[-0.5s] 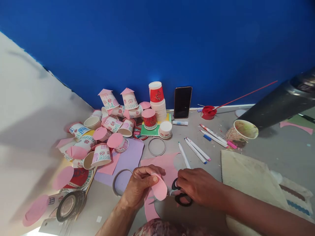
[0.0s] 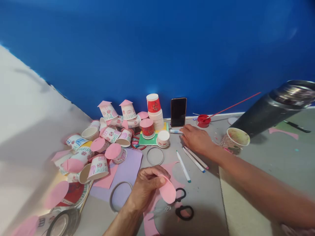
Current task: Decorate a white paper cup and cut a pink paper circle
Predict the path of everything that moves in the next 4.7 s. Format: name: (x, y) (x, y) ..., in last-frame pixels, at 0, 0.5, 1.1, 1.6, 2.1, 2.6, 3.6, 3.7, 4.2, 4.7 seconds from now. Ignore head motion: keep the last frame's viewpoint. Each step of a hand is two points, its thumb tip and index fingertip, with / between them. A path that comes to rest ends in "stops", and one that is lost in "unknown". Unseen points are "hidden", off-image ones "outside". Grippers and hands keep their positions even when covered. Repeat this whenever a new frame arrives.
pink paper circle: (167, 190) (159, 174) (163, 179) (167, 182) (166, 182) (168, 186) (169, 184) (169, 184) (166, 180) (168, 184)
white and blue glue stick: (178, 132) (179, 149) (173, 176) (174, 174) (174, 178) (176, 178) (177, 178) (177, 176) (184, 162) (182, 170)
left hand: (167, 181)/(164, 180) (159, 166)/(157, 169) (164, 169)/(162, 172) (167, 173)/(164, 174) (167, 173)/(167, 172) (171, 176)/(169, 170) (171, 177)/(170, 173) (171, 177)/(170, 174) (167, 174)/(163, 174) (169, 177)/(167, 178)
right hand: (183, 137)/(181, 136) (183, 150)/(182, 151) (178, 175)/(174, 173) (179, 174)/(173, 169) (179, 176)/(174, 171) (179, 177)/(178, 175) (181, 180)/(177, 172) (181, 178)/(177, 169) (185, 163)/(183, 158) (180, 171)/(183, 169)

